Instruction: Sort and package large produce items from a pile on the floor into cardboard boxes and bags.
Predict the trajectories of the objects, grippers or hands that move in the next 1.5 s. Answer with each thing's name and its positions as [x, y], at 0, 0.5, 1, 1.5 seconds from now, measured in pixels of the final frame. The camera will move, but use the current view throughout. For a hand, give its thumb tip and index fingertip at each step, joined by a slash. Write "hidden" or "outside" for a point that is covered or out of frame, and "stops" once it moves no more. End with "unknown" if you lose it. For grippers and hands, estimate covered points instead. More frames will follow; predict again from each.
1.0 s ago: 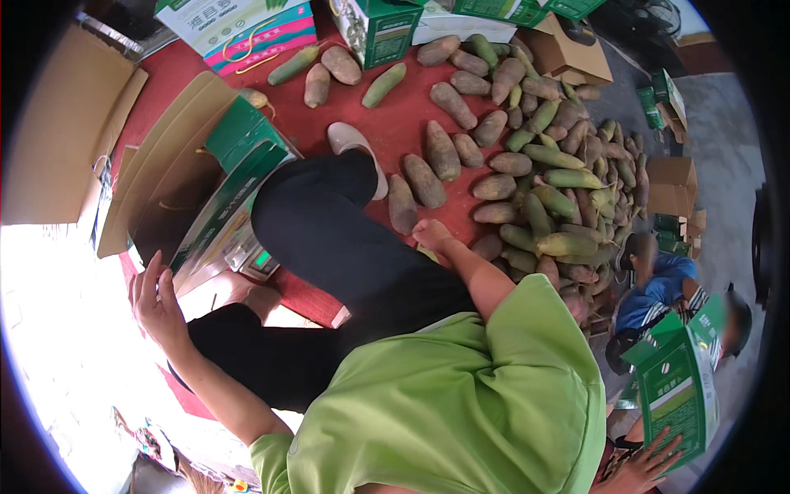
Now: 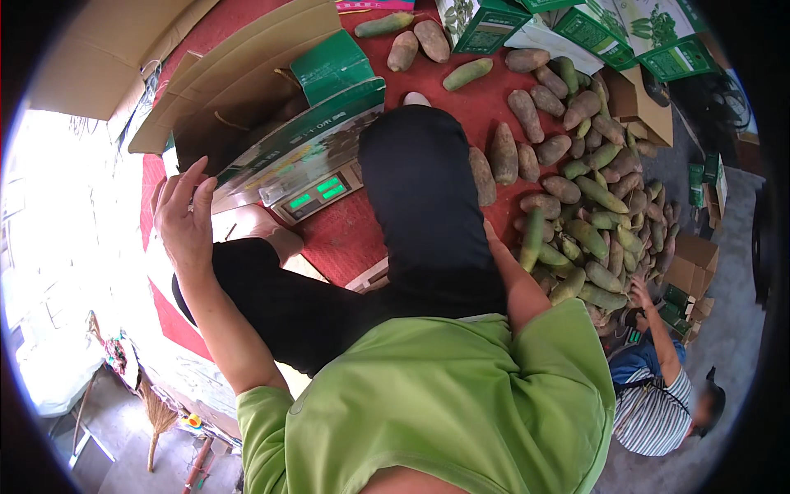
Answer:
long green radish: [532, 238] [491, 221] [494, 233] [494, 233]
left hand: [209, 177]/[200, 162] [191, 183]/[191, 164] [176, 183]/[176, 168] [173, 203]/[182, 179]
right hand: [458, 227]/[458, 227] [467, 224]/[466, 225] [501, 235]/[503, 232] [514, 236]/[515, 230]

